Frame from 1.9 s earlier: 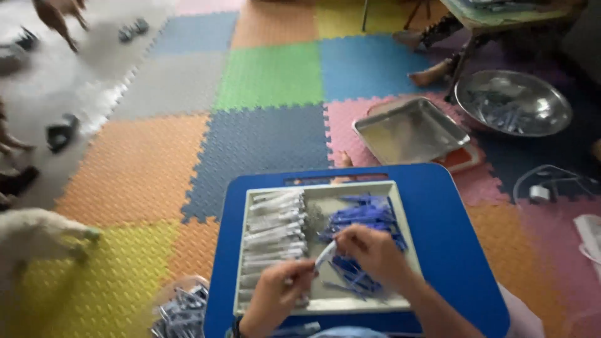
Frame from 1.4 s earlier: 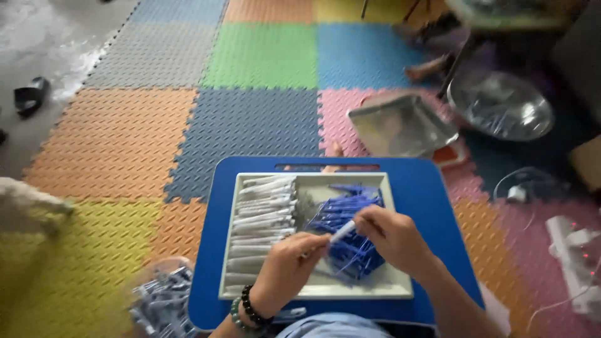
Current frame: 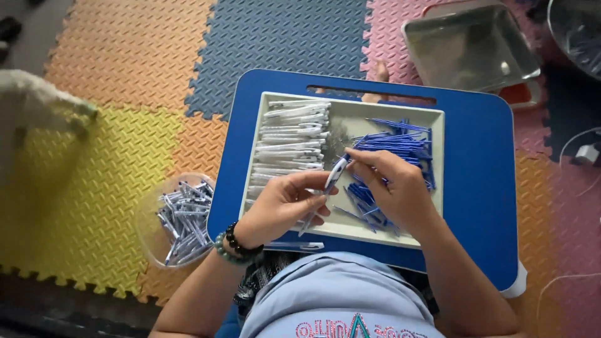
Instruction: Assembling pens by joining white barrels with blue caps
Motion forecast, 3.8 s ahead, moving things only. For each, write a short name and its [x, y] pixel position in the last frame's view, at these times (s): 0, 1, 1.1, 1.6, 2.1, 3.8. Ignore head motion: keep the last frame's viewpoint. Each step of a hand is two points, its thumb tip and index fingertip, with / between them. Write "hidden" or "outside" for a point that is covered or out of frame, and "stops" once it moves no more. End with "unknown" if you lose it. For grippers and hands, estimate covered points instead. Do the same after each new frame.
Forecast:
white pen with blue top: [327, 189] [258, 140] [255, 139] [166, 205] hidden hidden
white pen barrel: [294, 246] [278, 242] [280, 249] [373, 219] [305, 205] [359, 200]
left hand: [324, 197]/[332, 175] [247, 131]/[254, 113] [244, 129]/[252, 112] [173, 209]/[164, 192] [305, 216]/[306, 195] [352, 214]/[356, 198]
right hand: [355, 166]/[346, 149] [300, 243]/[307, 240] [305, 246]/[308, 240] [396, 215]/[393, 198] [339, 184]/[341, 176] [341, 270]/[331, 254]

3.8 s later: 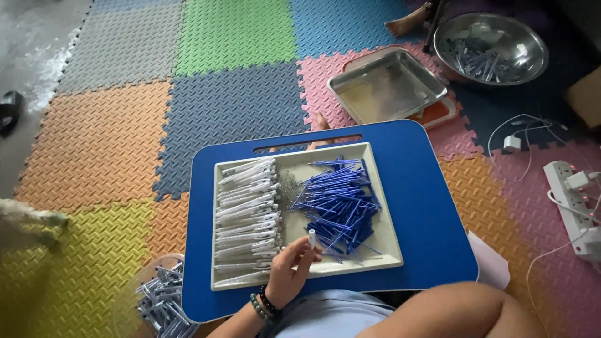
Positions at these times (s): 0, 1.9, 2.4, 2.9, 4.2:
white pen barrel: [311, 241] [311, 244] [301, 216] [294, 192] [309, 230]
left hand: [312, 256]/[311, 240] [312, 257]/[312, 240] [307, 232]/[307, 217] [294, 209]/[290, 193] [321, 243]/[321, 229]

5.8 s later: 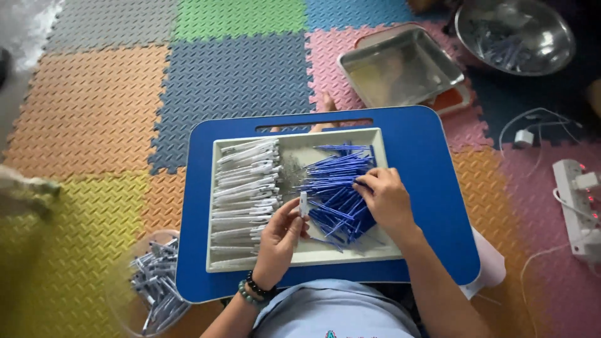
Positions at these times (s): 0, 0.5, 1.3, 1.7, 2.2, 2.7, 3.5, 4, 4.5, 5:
white pen barrel: [303, 207] [306, 207] [316, 213] [314, 215] [316, 219] [312, 223] [306, 220] [304, 219] [305, 224] [306, 226]
blue pen insert: [360, 184] [332, 187] [329, 185] [327, 186] [329, 190] [324, 198] [319, 199] [317, 204] hidden hidden
left hand: [301, 224]/[301, 201] [303, 227]/[305, 204] [308, 230]/[316, 213] [305, 233]/[314, 215] [309, 235]/[320, 216] [304, 242]/[315, 223] [293, 242]/[303, 229] [290, 241]/[299, 229] [289, 244]/[300, 234] [291, 247]/[300, 237]
right hand: [356, 188]/[357, 182] [330, 203]/[332, 187] [327, 195]/[325, 172] [323, 199]/[322, 171] [324, 204]/[326, 175] [325, 203]/[324, 182] [326, 193]/[320, 188] [318, 204]/[315, 206] [317, 205]/[321, 216] [316, 204]/[326, 222]

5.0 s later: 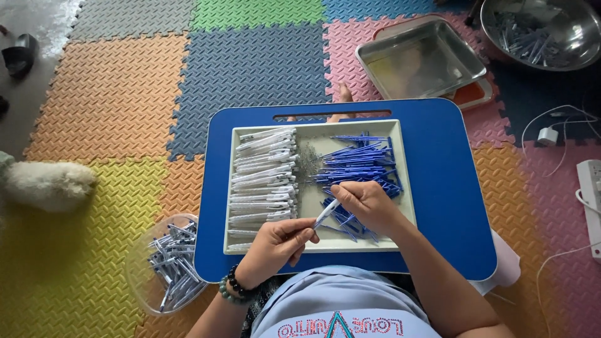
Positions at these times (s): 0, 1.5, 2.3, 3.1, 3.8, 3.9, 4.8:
white pen barrel: hidden hidden hidden hidden [263, 198] [273, 197] [308, 208]
left hand: [309, 234]/[319, 225] [230, 221]/[236, 208] [183, 258]/[184, 253] [269, 217]/[274, 202] [272, 209]/[270, 194] [279, 211]/[274, 195] [313, 217]/[306, 189]
right hand: [336, 192]/[344, 211] [327, 204]/[326, 200] [307, 193]/[308, 193] [327, 197]/[330, 192] [319, 196]/[321, 192] [322, 193]/[325, 191] [328, 191]/[331, 189]

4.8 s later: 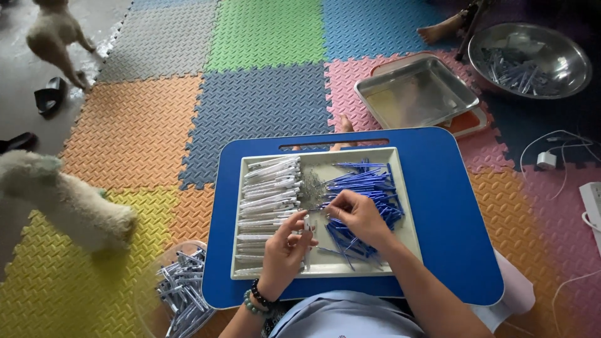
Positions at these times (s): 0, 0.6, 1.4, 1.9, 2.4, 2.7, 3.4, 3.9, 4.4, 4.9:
white pen barrel: [307, 230] [315, 225] [293, 225] [311, 231] [320, 236] [322, 237] [317, 233] [316, 232] [318, 230] [305, 218]
left hand: [312, 239]/[305, 211] [319, 238]/[316, 216] [298, 239]/[293, 216] [314, 244]/[311, 220] [322, 249]/[322, 228] [324, 249]/[324, 229] [318, 246]/[318, 226] [318, 245]/[317, 224] [318, 245]/[318, 224] [318, 230]/[318, 208]
right hand: [326, 213]/[329, 211] [334, 207]/[331, 200] [339, 222]/[342, 219] [332, 222]/[331, 213] [325, 227]/[324, 219] [328, 231]/[327, 222] [366, 211]/[378, 177] [373, 218]/[388, 191] [413, 192]/[385, 164] [402, 196]/[366, 167]

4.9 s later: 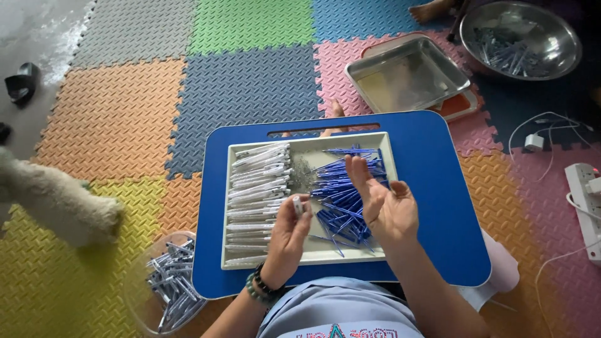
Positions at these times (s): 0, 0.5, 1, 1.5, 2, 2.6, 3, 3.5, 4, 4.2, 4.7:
white pen barrel: [298, 207] [305, 206] [315, 235] [287, 209] [310, 222] [323, 216] [324, 213] [326, 219] [331, 228] [326, 224] [327, 225]
left hand: [310, 220]/[310, 198] [319, 213]/[318, 204] [337, 237]/[336, 225] [291, 217]/[293, 205] [315, 231]/[313, 214] [326, 230]/[324, 204] [326, 225]/[327, 201] [330, 229]/[332, 207] [334, 237]/[337, 215] [329, 238]/[327, 212] [325, 239]/[326, 220]
right hand: [396, 184]/[360, 155] [363, 197]/[331, 176] [365, 209]/[350, 162] [370, 211]/[371, 207] [366, 215]/[366, 212] [385, 183]/[395, 176] [373, 177]/[383, 173] [367, 189]/[372, 183] [349, 206]/[353, 200] [344, 210]/[342, 202] [362, 202]/[364, 199]

